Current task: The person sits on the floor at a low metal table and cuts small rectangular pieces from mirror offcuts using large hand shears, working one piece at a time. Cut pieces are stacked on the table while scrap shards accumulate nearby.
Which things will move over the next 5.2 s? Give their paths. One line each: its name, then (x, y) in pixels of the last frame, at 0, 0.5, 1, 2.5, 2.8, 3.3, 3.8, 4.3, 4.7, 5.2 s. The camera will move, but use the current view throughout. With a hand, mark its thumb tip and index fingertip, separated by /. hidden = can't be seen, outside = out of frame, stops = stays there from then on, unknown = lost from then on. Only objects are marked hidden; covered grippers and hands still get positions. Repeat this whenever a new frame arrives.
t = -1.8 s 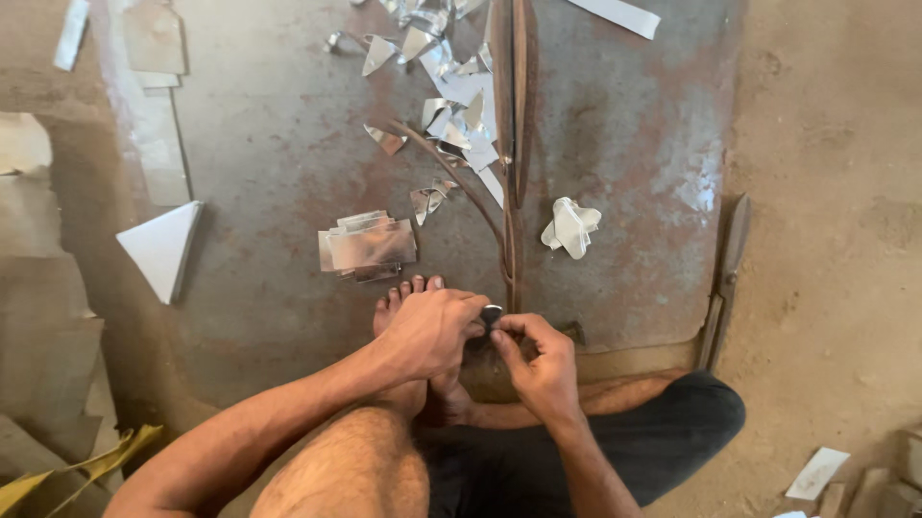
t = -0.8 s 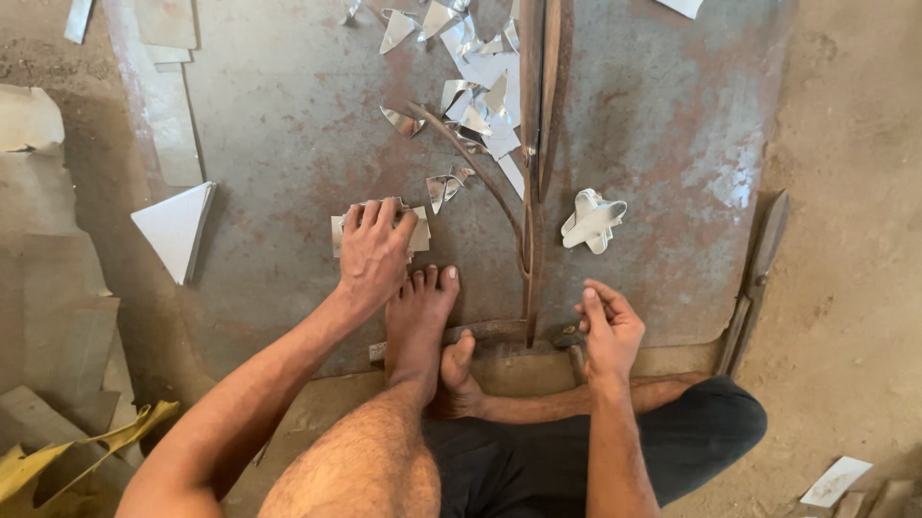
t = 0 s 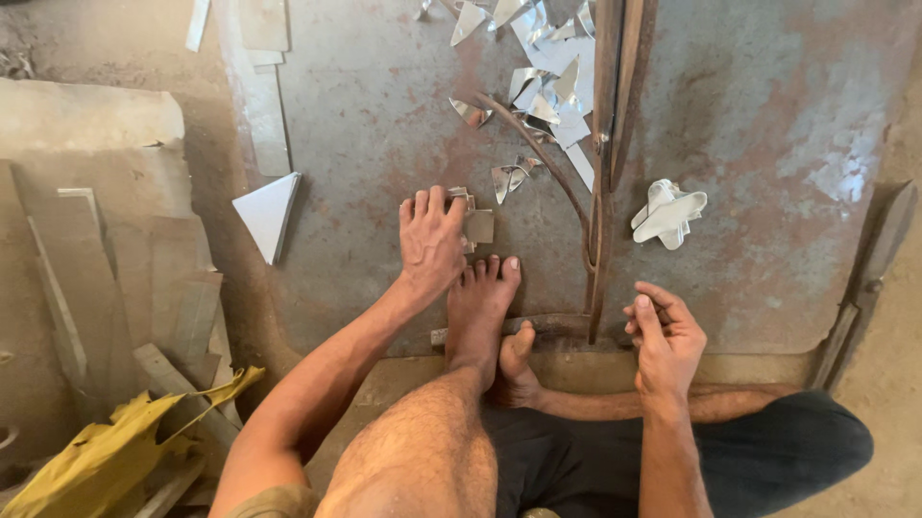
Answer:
large hand shears: (604, 140) (604, 140) (604, 140) (604, 140) (604, 140) (604, 140) (612, 153) (610, 152) (612, 151) (624, 157)
mirror-finish metal piece: (464, 226) (542, 278) (564, 304) (589, 262) (574, 220) (577, 156) (596, 76) (600, 74) (607, 74) (612, 73)
left hand: (467, 231)/(470, 185) (544, 297)/(546, 249) (568, 337)/(573, 261) (578, 271)/(583, 215) (561, 243)/(547, 151) (571, 178)/(544, 67) (582, 109)/outside (584, 113)/outside (580, 118)/outside (582, 130)/outside
right hand: (641, 300)/(642, 287) (524, 383)/(594, 294) (524, 359)/(592, 269) (543, 322)/(650, 237) (548, 287)/(605, 233) (575, 286)/(637, 236) (582, 391)/(577, 382) (583, 392)/(578, 384) (582, 371)/(595, 326) (582, 337)/(604, 299)

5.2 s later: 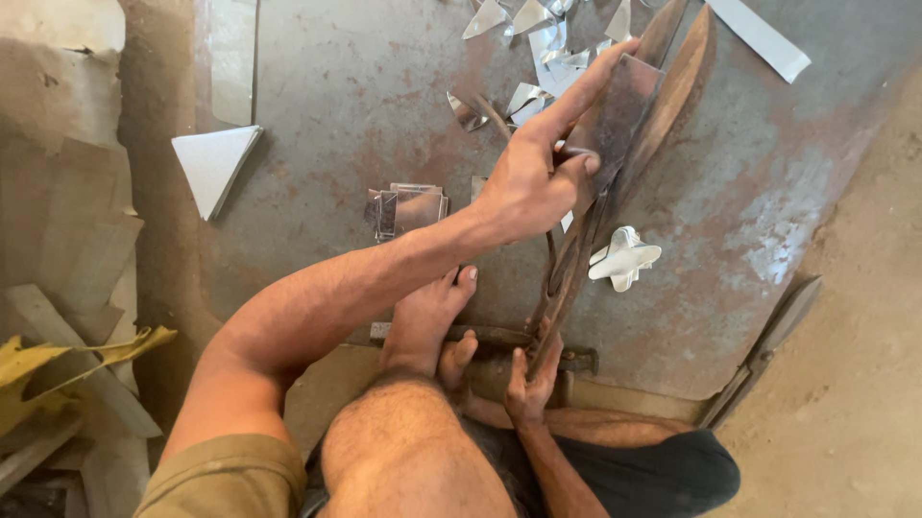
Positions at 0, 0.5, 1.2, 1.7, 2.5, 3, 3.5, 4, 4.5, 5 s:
large hand shears: (601, 199) (593, 208) (592, 218) (598, 212) (598, 205) (596, 194) (596, 189) (590, 197) (594, 186) (591, 186)
mirror-finish metal piece: (617, 122) (603, 138) (590, 171) (591, 164) (582, 170) (574, 165) (571, 149) (566, 146) (552, 115) (549, 121)
left hand: (572, 166)/(617, 44) (594, 200)/(599, 67) (610, 240)/(581, 143) (611, 233)/(581, 148) (592, 244)/(575, 153) (554, 233)/(564, 144) (508, 191)/(569, 127) (494, 174)/(610, 102) (533, 142)/(530, 114) (547, 122)/(541, 113)
right hand: (517, 352)/(545, 319) (513, 370)/(546, 331) (515, 371)/(544, 334) (516, 378)/(540, 339) (511, 389)/(502, 363) (510, 392)/(500, 367) (509, 386)/(500, 359) (509, 386)/(502, 355) (512, 374)/(505, 349) (509, 389)/(494, 365)

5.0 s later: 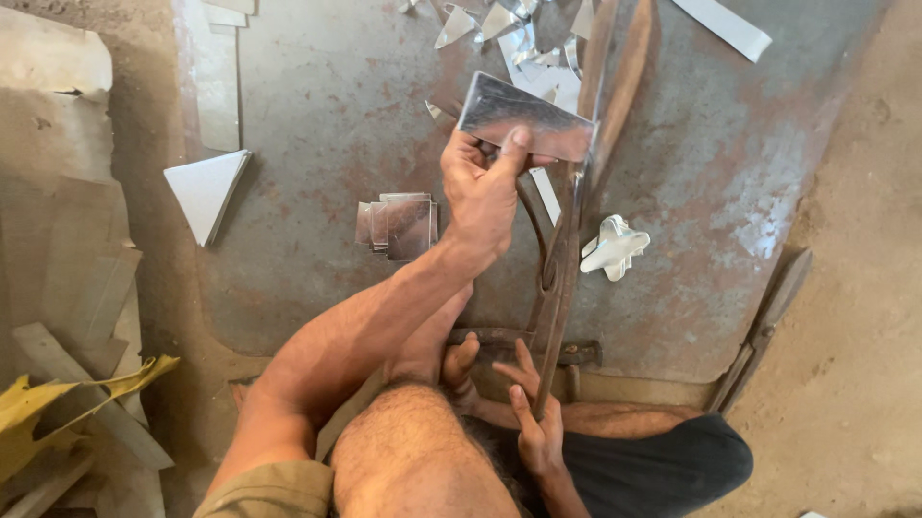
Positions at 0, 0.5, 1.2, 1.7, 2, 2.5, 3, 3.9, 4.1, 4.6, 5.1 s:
large hand shears: (575, 178) (579, 179) (583, 179) (592, 187) (594, 179) (590, 193) (577, 177) stops
mirror-finish metal piece: (527, 119) (543, 93) (578, 84) (593, 84) (590, 79) (582, 115) (550, 275) (508, 294) (519, 297) (577, 255) (539, 132)
left hand: (524, 120)/(519, 113) (544, 101)/(541, 94) (572, 91)/(571, 75) (580, 99)/(587, 74) (582, 93)/(586, 75) (575, 123)/(571, 99) (521, 282)/(523, 264) (508, 326)/(542, 275) (517, 333)/(546, 269) (541, 301)/(561, 216) (523, 160)/(529, 136)
right hand: (516, 387)/(499, 366) (519, 399)/(502, 379) (528, 397)/(516, 361) (522, 361)/(553, 324) (528, 349)/(555, 316) (528, 322)/(569, 294) (552, 326)/(568, 301) (475, 364)/(556, 259) (477, 351)/(559, 259) (574, 271)/(574, 263) (532, 320)/(568, 282)

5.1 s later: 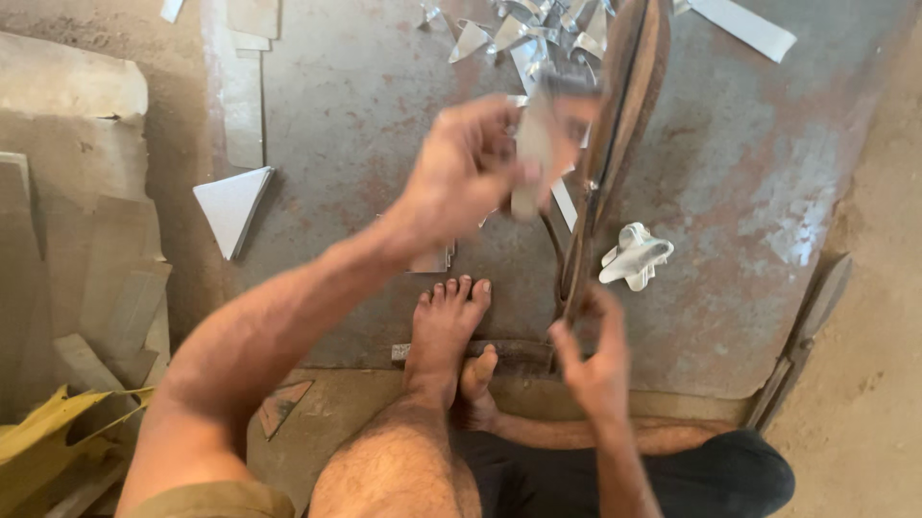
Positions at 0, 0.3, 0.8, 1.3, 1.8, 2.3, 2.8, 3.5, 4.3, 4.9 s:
large hand shears: (594, 189) (593, 183) (601, 188) (600, 188) (605, 190) (605, 186) (602, 214) (595, 216) (602, 204) (610, 194)
mirror-finish metal piece: (553, 141) (573, 103) (595, 122) (598, 121) (601, 125) (599, 120) (598, 156) (582, 180) (588, 175) (588, 164)
left hand: (537, 170)/(543, 146) (559, 129)/(566, 102) (582, 149)/(594, 123) (579, 149)/(595, 120) (581, 152)/(597, 124) (584, 155)/(593, 125) (585, 181)/(585, 147) (573, 202)/(582, 179) (607, 152)/(605, 158) (602, 169)/(599, 174)
right hand: (551, 332)/(588, 292) (534, 422)/(529, 417) (540, 417)/(523, 409) (551, 413)/(533, 391) (542, 389)/(557, 350) (548, 362)/(571, 329) (548, 359)/(566, 329) (543, 377)/(541, 352) (548, 374)/(542, 355) (539, 403)/(522, 379)

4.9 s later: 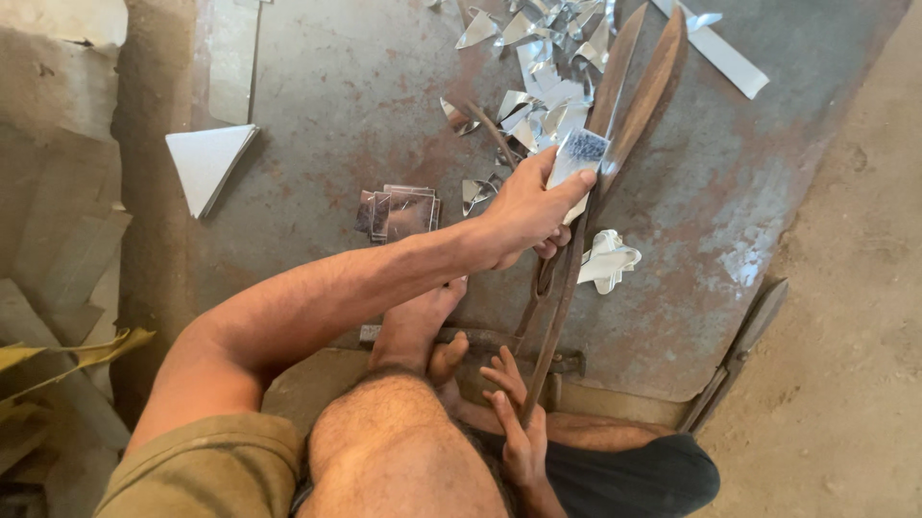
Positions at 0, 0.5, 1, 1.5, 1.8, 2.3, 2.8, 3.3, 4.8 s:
mirror-finish metal piece: (576, 167) (578, 149) (568, 129) (555, 128) (549, 139) (561, 113) (585, 106) (588, 111) (591, 132)
left hand: (590, 172)/(585, 177) (575, 175)/(580, 159) (574, 140)/(563, 68) (541, 131)/(553, 129) (538, 138)/(546, 137) (556, 110)/(557, 116) (579, 109)/(571, 112) (587, 113)/(577, 119) (590, 133)/(585, 127)
right hand: (502, 393)/(487, 370) (505, 383)/(490, 364) (509, 371)/(498, 352) (510, 368)/(505, 347) (505, 401)/(492, 376) (508, 387)/(496, 364) (502, 386)/(495, 363) (500, 404)/(491, 378) (512, 361)/(541, 330)

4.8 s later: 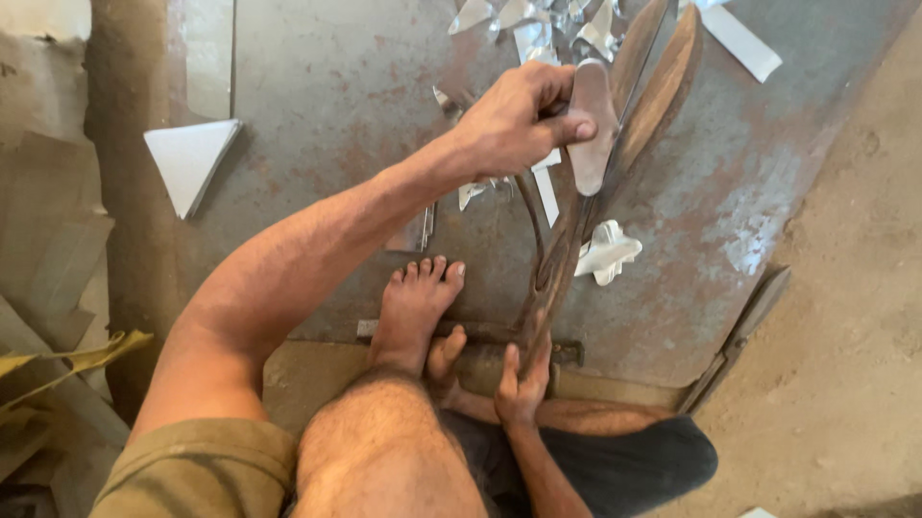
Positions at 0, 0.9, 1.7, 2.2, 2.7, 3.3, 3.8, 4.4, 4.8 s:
large hand shears: (583, 204) (586, 185) stops
mirror-finish metal piece: (592, 127) (523, 308) (604, 252) stops
rectangular mirror-finish metal piece: (405, 221) (405, 221) (405, 221) (405, 221) (414, 220) (451, 262) (492, 289) (491, 330) (486, 326)
left hand: (591, 125)/(586, 118) (509, 301)/(510, 288) (430, 247)/(447, 194) (392, 250)/(439, 158) (397, 229)/(441, 154) (441, 298)/(470, 218) (502, 337)/(497, 255) (485, 357)/(501, 290) (486, 355)/(500, 291)
right hand: (511, 351)/(540, 320) (530, 331)/(541, 312) (610, 236)/(614, 232) (578, 308)/(579, 297) (546, 317)/(549, 307) (533, 338)/(548, 320) (472, 323)/(489, 312) (453, 363)/(505, 290) (451, 368)/(511, 288)

